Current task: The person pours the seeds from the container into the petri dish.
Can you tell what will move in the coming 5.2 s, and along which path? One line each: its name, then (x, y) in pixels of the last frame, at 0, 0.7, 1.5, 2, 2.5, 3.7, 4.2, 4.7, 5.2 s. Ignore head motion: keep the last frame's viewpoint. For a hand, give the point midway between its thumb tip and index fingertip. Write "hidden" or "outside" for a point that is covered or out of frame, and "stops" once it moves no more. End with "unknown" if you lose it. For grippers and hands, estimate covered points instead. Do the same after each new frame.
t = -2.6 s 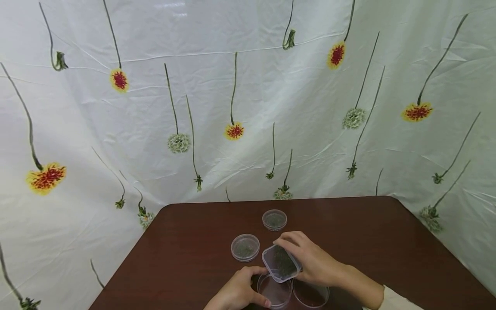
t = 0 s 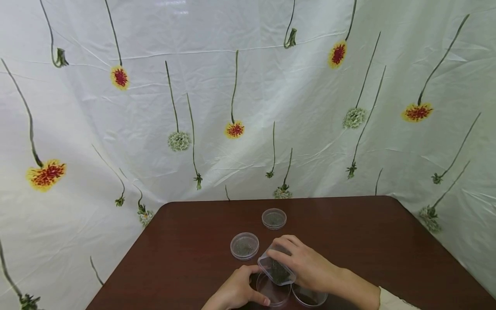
square clear plastic seed container: (278, 264) (278, 265) (278, 265) (278, 264) (278, 264) (283, 257) (285, 255) (284, 251) (285, 247)
right hand: (269, 262) (269, 263) (270, 264) (269, 264) (269, 263) (273, 254) (274, 251) (274, 248) (275, 243)

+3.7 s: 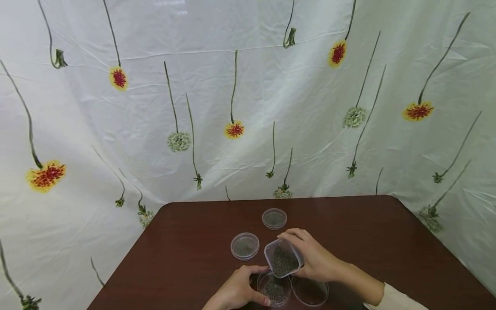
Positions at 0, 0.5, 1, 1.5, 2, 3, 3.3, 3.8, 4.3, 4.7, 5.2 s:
square clear plastic seed container: (284, 257) (285, 255) (285, 251) (285, 248) (288, 246) (302, 236) (310, 234) (326, 231) (343, 229) (351, 231) (363, 233)
right hand: (274, 254) (274, 252) (274, 248) (275, 244) (278, 240) (292, 230) (301, 228) (317, 225) (332, 224) (341, 224) (352, 226)

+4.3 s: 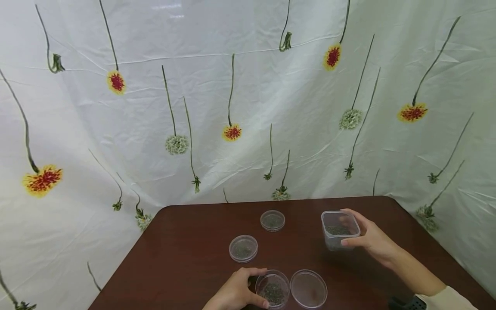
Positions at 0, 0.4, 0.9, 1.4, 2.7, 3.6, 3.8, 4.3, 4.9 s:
square clear plastic seed container: (340, 230) (349, 232) (360, 234) (360, 238) (365, 238) stops
right hand: (329, 225) (339, 225) (350, 227) (349, 230) (356, 232) (359, 212) (356, 206) (350, 203) (335, 207)

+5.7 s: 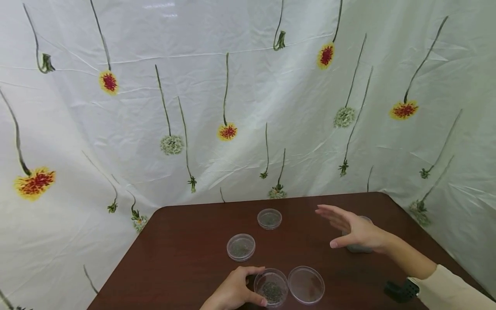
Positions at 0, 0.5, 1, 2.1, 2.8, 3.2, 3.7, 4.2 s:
clear round petri dish lid: (306, 285) (306, 285) (306, 285) (298, 271) (277, 275) (272, 282) stops
right hand: (314, 222) (305, 246) (301, 273) (288, 266) (266, 273) (264, 279) stops

